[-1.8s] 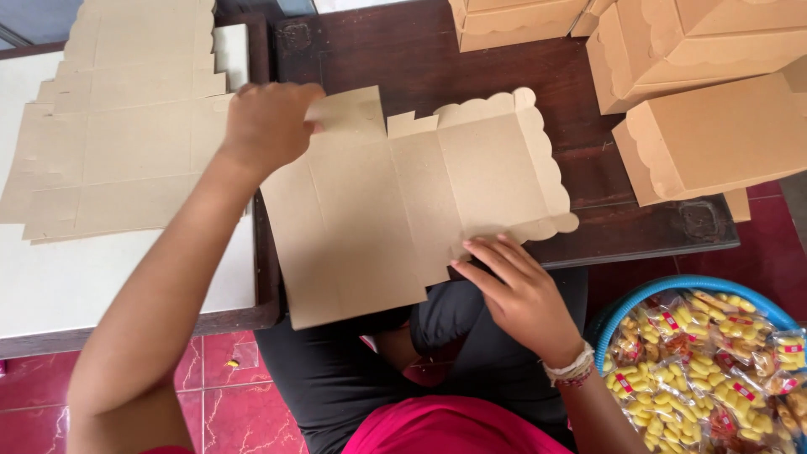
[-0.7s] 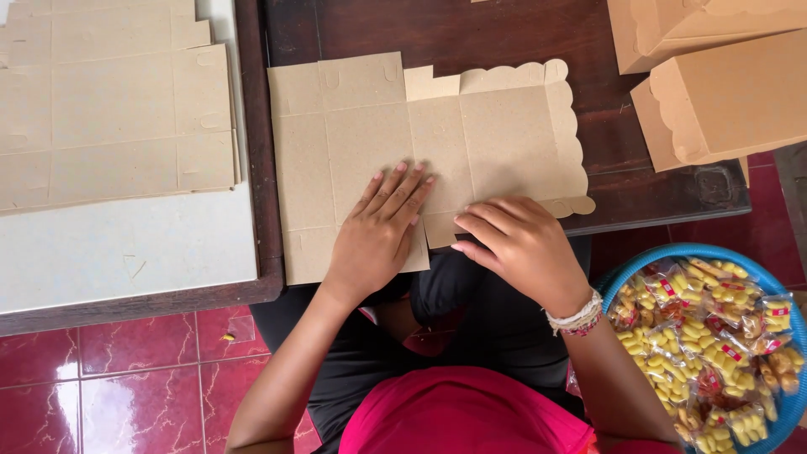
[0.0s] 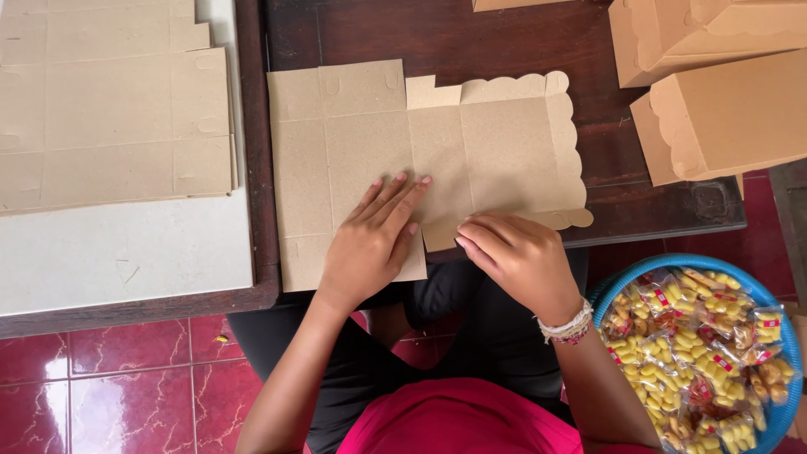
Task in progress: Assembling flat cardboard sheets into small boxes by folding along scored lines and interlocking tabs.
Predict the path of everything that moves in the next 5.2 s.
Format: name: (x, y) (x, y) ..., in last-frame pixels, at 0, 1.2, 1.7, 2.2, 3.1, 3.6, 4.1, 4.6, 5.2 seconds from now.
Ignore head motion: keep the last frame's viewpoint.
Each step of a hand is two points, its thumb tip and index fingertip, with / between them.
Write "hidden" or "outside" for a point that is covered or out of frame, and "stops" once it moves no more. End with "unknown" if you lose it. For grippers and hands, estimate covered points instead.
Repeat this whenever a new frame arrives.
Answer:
left hand: (413, 222)/(430, 181) (445, 221)/(434, 209) (443, 216)/(427, 207) (444, 209)/(425, 200) (440, 208)/(418, 168) (438, 206)/(423, 173) (434, 205)/(424, 176) stops
right hand: (464, 235)/(462, 233) (482, 207)/(475, 212) (482, 216)/(472, 204) (468, 211)/(471, 203) (465, 207)/(465, 186) (467, 208)/(465, 200) (462, 215)/(463, 201) (455, 213)/(462, 183) (448, 214)/(453, 158)

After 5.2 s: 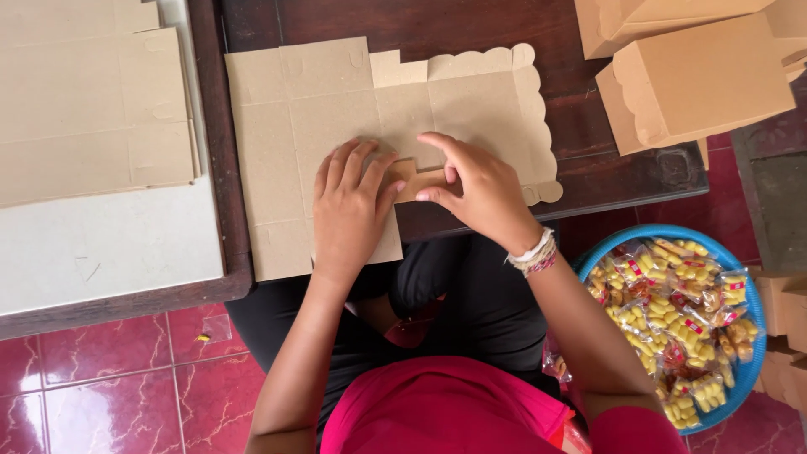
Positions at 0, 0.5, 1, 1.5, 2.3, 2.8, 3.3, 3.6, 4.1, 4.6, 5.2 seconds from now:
left hand: (404, 183)/(394, 158) (404, 182)/(394, 159) (391, 177)/(394, 158) (377, 175)/(391, 158) stops
right hand: (420, 194)/(420, 137) (409, 201)/(414, 145) (394, 205)/(395, 140) (385, 209)/(386, 146) (400, 206)/(403, 140) (408, 206)/(409, 139) (413, 204)/(414, 140) (413, 206)/(416, 136) (419, 203)/(424, 141) stops

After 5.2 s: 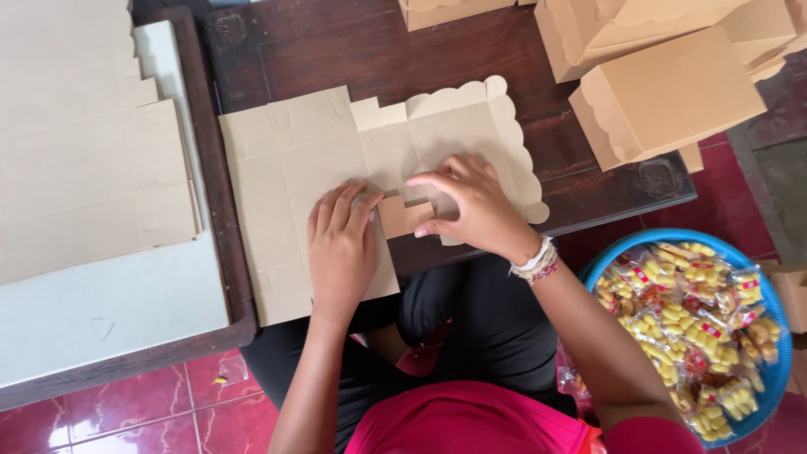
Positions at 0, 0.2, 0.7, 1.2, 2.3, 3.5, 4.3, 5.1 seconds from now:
left hand: (366, 213)/(381, 197) (366, 213)/(380, 198) (367, 213)/(379, 197) (365, 213)/(379, 197) (366, 214)/(377, 201) (400, 247)/(398, 243) (362, 289)/(368, 261) (329, 297)/(337, 270)
right hand: (413, 236)/(410, 181) (414, 237)/(411, 180) (412, 235)/(410, 182) (412, 232)/(409, 182) (428, 224)/(414, 184) (451, 187)/(439, 171) (444, 193)/(431, 183) (391, 285)/(382, 261)

